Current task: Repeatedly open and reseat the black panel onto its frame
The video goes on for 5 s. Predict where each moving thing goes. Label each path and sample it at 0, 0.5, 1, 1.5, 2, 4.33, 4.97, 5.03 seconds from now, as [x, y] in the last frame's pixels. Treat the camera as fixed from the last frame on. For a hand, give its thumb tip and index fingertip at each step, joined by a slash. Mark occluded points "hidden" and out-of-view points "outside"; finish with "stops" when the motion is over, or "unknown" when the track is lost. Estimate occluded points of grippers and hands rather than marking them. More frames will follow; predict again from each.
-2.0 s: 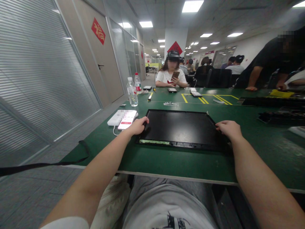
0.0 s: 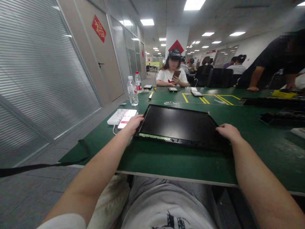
thin black display panel: [180, 125] [180, 124] [181, 124] [179, 125] [179, 126] [183, 116] [189, 118] [189, 118]
left hand: [145, 119]/[146, 115] [145, 122]/[144, 115] [145, 123]/[144, 116] [149, 120]/[143, 113] [152, 124]/[150, 117] [144, 114]/[145, 107] [152, 120]/[150, 119] [152, 120]/[150, 119]

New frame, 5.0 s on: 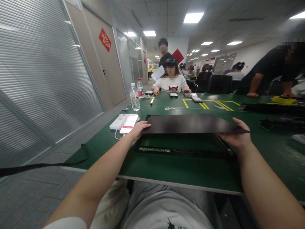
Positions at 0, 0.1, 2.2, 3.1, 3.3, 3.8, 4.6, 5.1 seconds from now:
thin black display panel: [188, 124] [188, 124] [246, 126] [240, 128] [237, 127] [236, 122] [216, 112] [194, 114]
left hand: [153, 125]/[151, 124] [153, 125]/[151, 124] [150, 128]/[148, 123] [149, 131]/[148, 125] [149, 131]/[147, 125] [148, 131]/[146, 125] [149, 129]/[147, 124] [150, 127]/[148, 117]
right hand: [231, 119]/[223, 117] [231, 120]/[225, 116] [246, 131]/[259, 132] [239, 133]/[244, 132] [238, 134]/[243, 133] [239, 129]/[245, 127] [237, 122]/[241, 121] [232, 122]/[232, 113]

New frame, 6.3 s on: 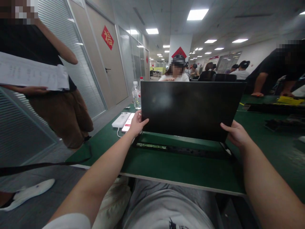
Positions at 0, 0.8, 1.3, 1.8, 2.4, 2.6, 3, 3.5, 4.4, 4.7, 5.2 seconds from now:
thin black display panel: [187, 109] [183, 121] [182, 124] stops
left hand: [149, 120]/[144, 111] [151, 124]/[146, 118] [152, 125]/[149, 119] [151, 125]/[149, 117] [150, 125]/[147, 118] [150, 125]/[147, 118] [150, 125]/[147, 119] [150, 126]/[147, 118] stops
right hand: [218, 125]/[220, 119] [214, 129]/[214, 125] [212, 131]/[212, 128] [211, 131]/[210, 128] [211, 131]/[209, 127] [211, 132]/[209, 127] [211, 132]/[209, 127] [211, 133]/[210, 129] [210, 133]/[209, 130] [209, 132]/[208, 128] [211, 132]/[211, 129]

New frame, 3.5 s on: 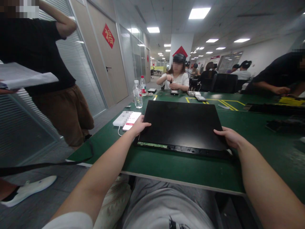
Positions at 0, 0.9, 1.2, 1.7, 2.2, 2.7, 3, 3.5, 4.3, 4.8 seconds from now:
right hand: [211, 133]/[211, 129] [211, 133]/[210, 129] [210, 132]/[209, 128] [212, 132]/[212, 129] [212, 132]/[211, 128] [213, 132]/[213, 128] [214, 129]/[215, 126] [214, 129]/[215, 126] [213, 130]/[214, 128] [213, 130]/[217, 125]

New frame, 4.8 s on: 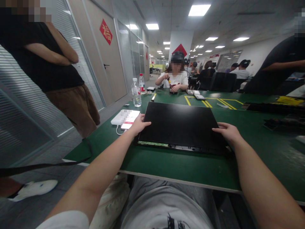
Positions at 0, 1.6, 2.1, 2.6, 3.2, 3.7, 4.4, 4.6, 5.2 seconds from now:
left hand: [152, 124]/[148, 116] [148, 122]/[148, 116] [148, 120]/[146, 113] [147, 117]/[148, 113] [149, 119]/[149, 116] [149, 120]/[149, 116] [149, 119]/[148, 116] [148, 120]/[147, 116] [150, 122]/[149, 118]

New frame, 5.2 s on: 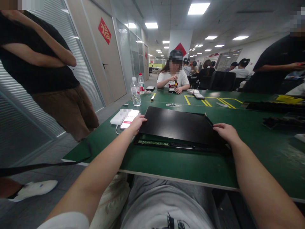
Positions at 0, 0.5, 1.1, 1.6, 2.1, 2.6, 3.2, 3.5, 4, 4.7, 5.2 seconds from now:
left hand: [149, 121]/[148, 117] [148, 120]/[148, 115] [149, 120]/[149, 117] [147, 124]/[147, 125] [147, 126]/[146, 126] [147, 125]/[147, 120] [144, 125]/[145, 118] [151, 132]/[153, 123] [151, 141]/[157, 129] [148, 128]/[149, 122] [142, 126]/[148, 122]

